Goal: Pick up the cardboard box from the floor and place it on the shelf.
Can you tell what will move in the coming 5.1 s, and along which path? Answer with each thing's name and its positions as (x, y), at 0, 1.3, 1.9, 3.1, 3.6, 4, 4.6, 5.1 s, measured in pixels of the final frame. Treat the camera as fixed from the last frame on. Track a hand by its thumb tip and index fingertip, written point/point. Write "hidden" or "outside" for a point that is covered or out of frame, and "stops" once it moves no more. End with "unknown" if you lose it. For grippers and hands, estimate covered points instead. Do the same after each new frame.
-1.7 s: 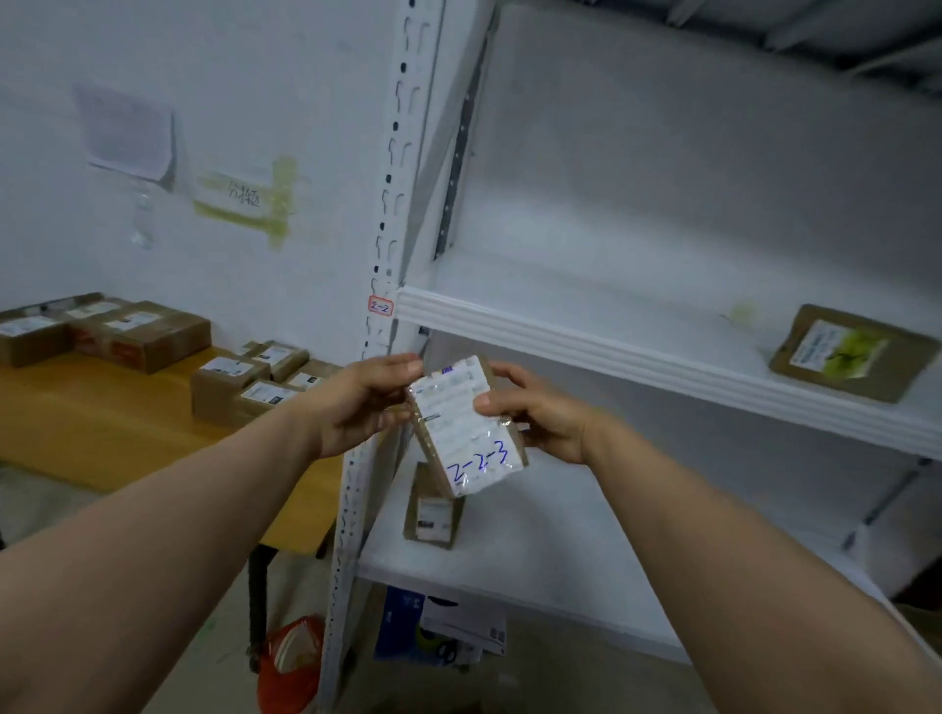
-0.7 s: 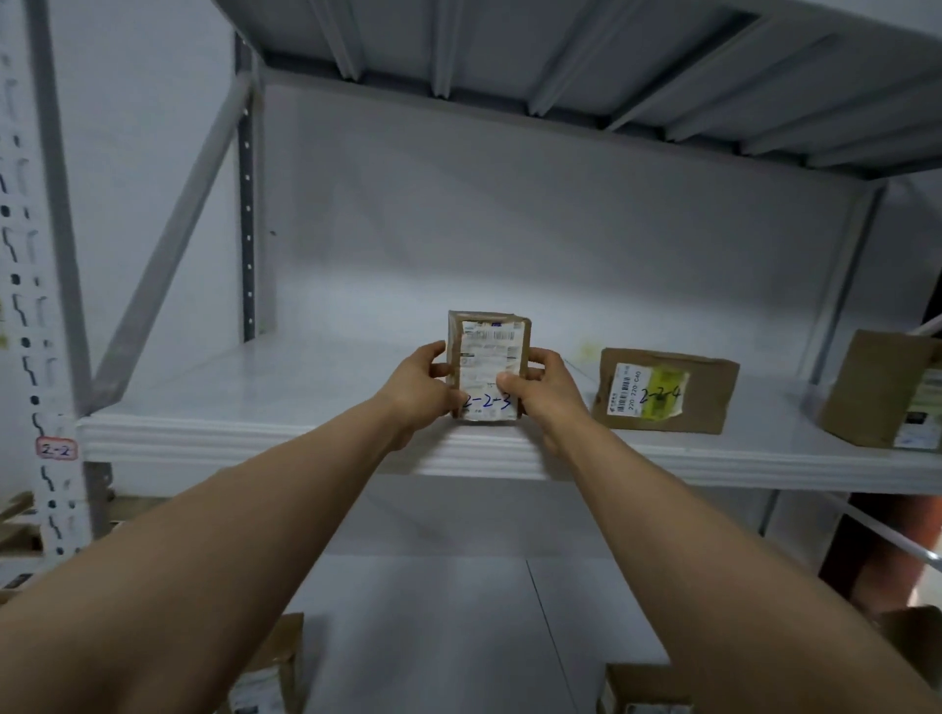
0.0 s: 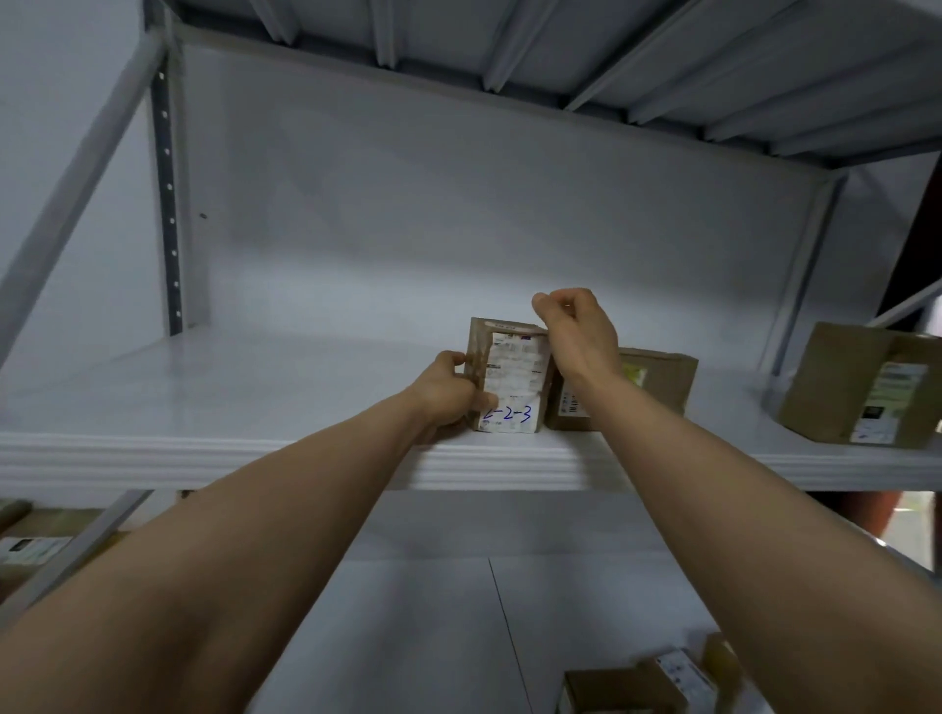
left hand: (493, 406)/(463, 365) (86, 675)/(69, 704) outside outside outside outside outside outside
right hand: (540, 292)/(548, 297) (131, 600)/(156, 647) outside outside outside outside outside outside

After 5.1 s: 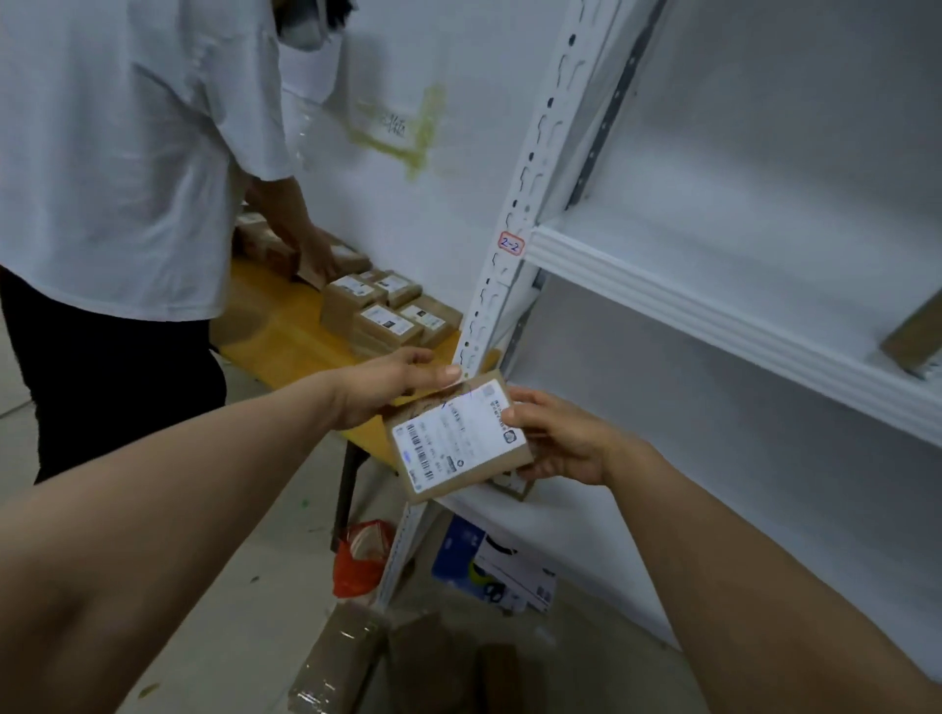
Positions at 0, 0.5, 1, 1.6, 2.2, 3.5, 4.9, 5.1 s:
cardboard box marked 2-3-4: (458, 436) (574, 470) (582, 526) (564, 530) (714, 589) (735, 594) (726, 595) (726, 595)
left hand: (464, 377)/(446, 368) (540, 465)/(533, 474) (568, 494)/(543, 511) (565, 499)/(534, 518) (711, 579)/(714, 566) (751, 549)/(719, 561) (657, 663)/(656, 673) (632, 678)/(624, 685)
right hand: (498, 421)/(492, 401) (627, 479)/(610, 460) (631, 528)/(622, 546) (605, 532)/(597, 531) (761, 588)/(761, 588) (776, 611)/(770, 618) (664, 695)/(663, 702) (635, 694)/(633, 707)

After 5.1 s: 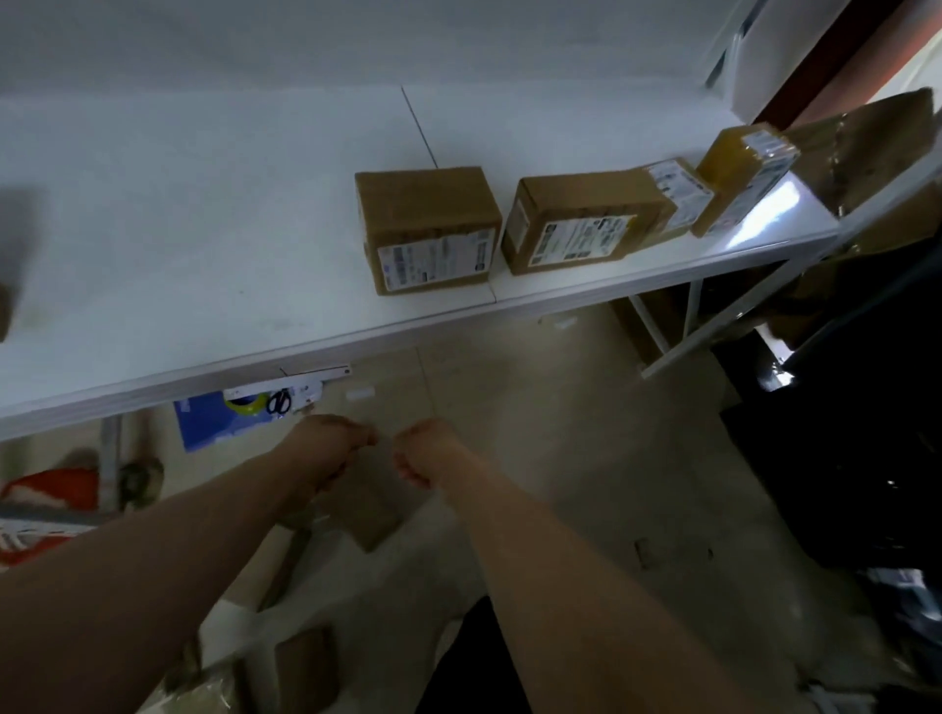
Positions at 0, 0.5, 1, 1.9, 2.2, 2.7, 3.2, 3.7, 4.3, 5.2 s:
long cardboard box marked 2-2-6: (358, 508) (358, 508) (358, 508) (328, 485) (286, 476) (267, 500) (247, 514) (251, 554) (259, 496) (198, 549)
left hand: (367, 436)/(366, 449) (347, 474)/(348, 477) (321, 500)/(325, 504) (259, 529)/(266, 535) (259, 516)/(260, 508) (236, 525)/(241, 500) (240, 552)/(211, 507) (224, 587)/(244, 539) (190, 522)/(199, 523) (55, 561)/(99, 576)
right hand: (393, 437)/(393, 458) (375, 479)/(381, 485) (358, 489)/(358, 491) (329, 497)/(340, 479) (340, 476)/(321, 491) (289, 507)/(277, 511) (304, 470)/(303, 463) (285, 468)/(276, 460) (305, 453)/(312, 453) (284, 450)/(327, 485)

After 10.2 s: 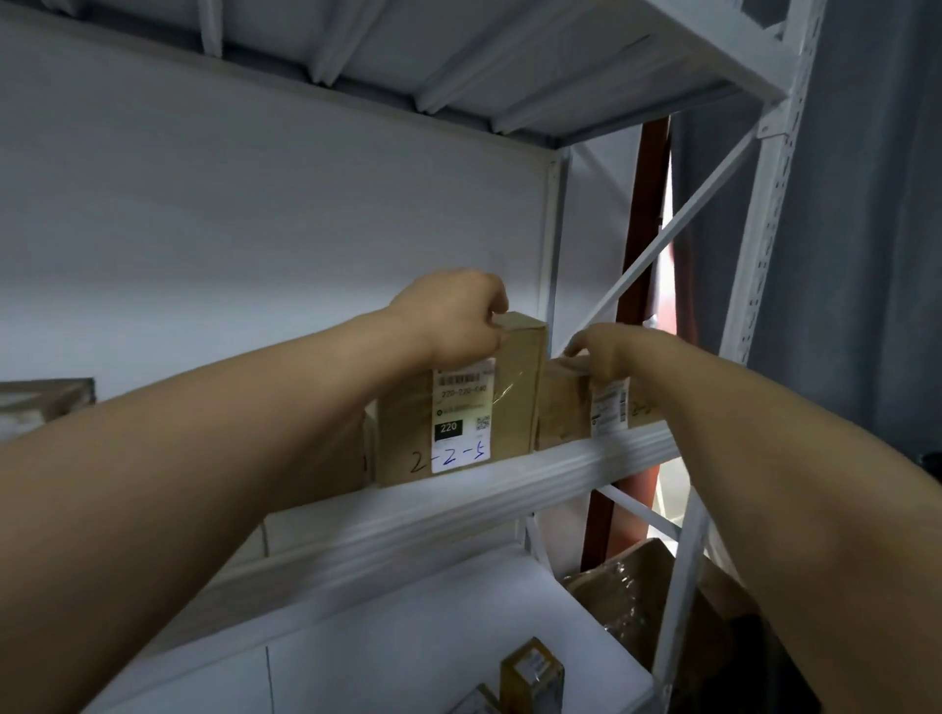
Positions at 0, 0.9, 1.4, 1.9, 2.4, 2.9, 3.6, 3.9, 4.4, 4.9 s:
long cardboard box marked 2-2-6: (596, 397) outside hidden hidden hidden hidden hidden hidden hidden hidden
large cardboard box marked 2-2-5: (456, 400) (158, 645) stops
left hand: (507, 327)/(507, 302) outside unknown
right hand: (594, 386)/(571, 353) outside outside unknown

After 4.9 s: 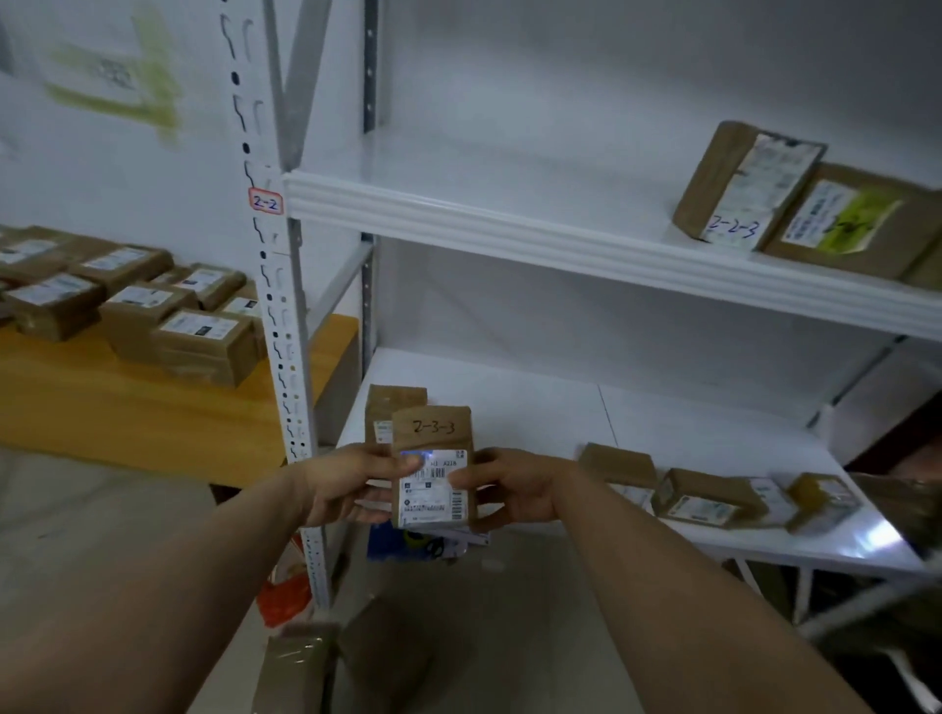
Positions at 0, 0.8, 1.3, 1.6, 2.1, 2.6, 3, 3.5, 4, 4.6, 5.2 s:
small cardboard box marked 2-3-3: (433, 467) (512, 486) (536, 455) (539, 471) (548, 482) (550, 471) (555, 466) (555, 466) (555, 466) (555, 466) hidden
left hand: (425, 467)/(423, 474) (524, 494)/(500, 463) (534, 447)/(530, 431) (539, 466)/(534, 447) (552, 473)/(542, 456) (543, 474)/(540, 449) (523, 547)/(523, 527) (484, 576)/(489, 567) (470, 593)/(474, 588) outside outside
right hand: (448, 489)/(443, 479) (547, 494)/(545, 445) (561, 456)/(570, 422) (562, 462)/(568, 435) (577, 479)/(574, 436) (570, 481)/(568, 448) (539, 540)/(547, 519) (508, 571)/(504, 574) (499, 591)/(497, 597) (409, 702)/(407, 705) outside

